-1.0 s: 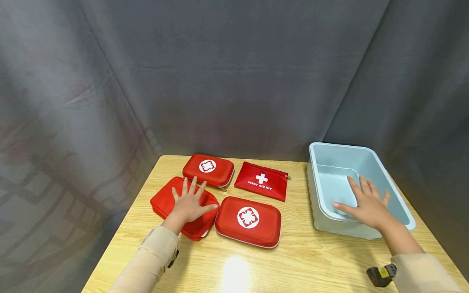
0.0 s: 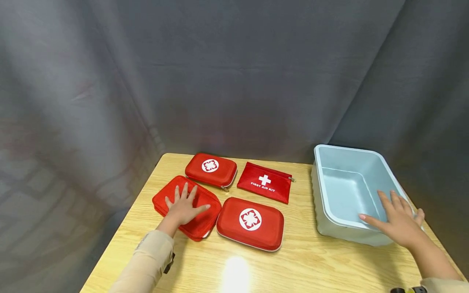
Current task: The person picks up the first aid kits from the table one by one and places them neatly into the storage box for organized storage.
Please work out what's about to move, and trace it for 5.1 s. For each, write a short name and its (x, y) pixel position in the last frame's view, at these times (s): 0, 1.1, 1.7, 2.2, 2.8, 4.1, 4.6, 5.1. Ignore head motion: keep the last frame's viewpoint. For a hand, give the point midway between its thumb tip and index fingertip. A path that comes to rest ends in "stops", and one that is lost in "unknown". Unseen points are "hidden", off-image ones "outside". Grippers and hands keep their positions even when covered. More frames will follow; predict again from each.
left hand: (204, 197) (187, 199) (177, 202) (171, 205) (169, 209) (176, 217) (176, 217) (175, 213)

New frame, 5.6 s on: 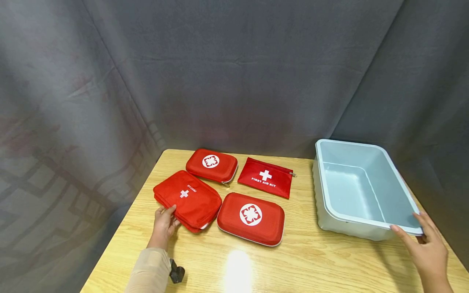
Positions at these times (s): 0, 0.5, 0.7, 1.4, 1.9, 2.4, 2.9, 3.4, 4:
large soft red first aid bag: (188, 199) (187, 200) (185, 198) (187, 191) (195, 184) (204, 182) (215, 181) (222, 182) (230, 182)
left hand: (172, 207) (169, 206) (167, 205) (167, 196) (175, 188) (184, 186) (193, 184) (201, 183) (207, 181)

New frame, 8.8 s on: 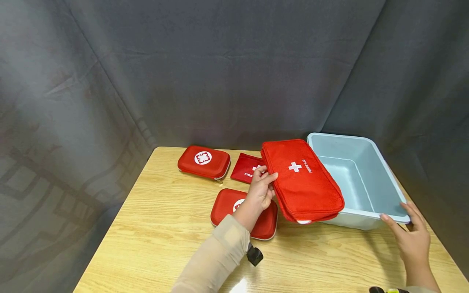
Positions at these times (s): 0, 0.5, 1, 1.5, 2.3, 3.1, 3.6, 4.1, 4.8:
large soft red first aid bag: (302, 178) (311, 177) (322, 174) (331, 177) (337, 174) (339, 170) stops
left hand: (277, 170) (285, 167) (297, 164) (307, 166) (315, 163) (321, 159) (325, 159) (328, 157) (329, 156)

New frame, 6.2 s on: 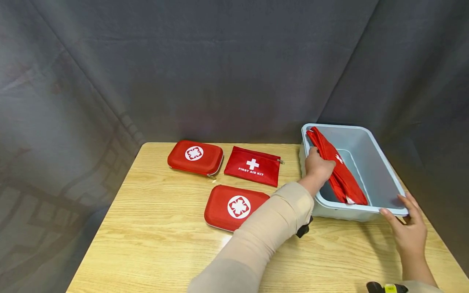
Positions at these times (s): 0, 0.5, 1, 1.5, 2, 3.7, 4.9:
large soft red first aid bag: (337, 166) (339, 168) (340, 170) (339, 171) (337, 172) (336, 176) (333, 178)
left hand: (332, 156) (333, 156) (331, 156) (334, 160) (336, 166) (331, 173) (315, 179)

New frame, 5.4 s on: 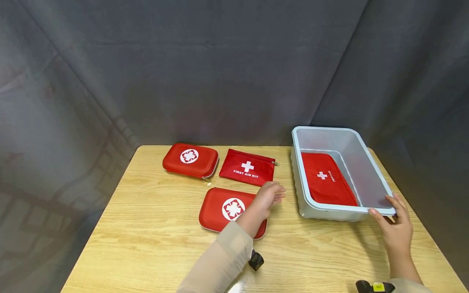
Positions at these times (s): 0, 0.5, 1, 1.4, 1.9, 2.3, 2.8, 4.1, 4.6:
left hand: (285, 187) (262, 190) (235, 192) (222, 193) (211, 201) (207, 208) (209, 211) stops

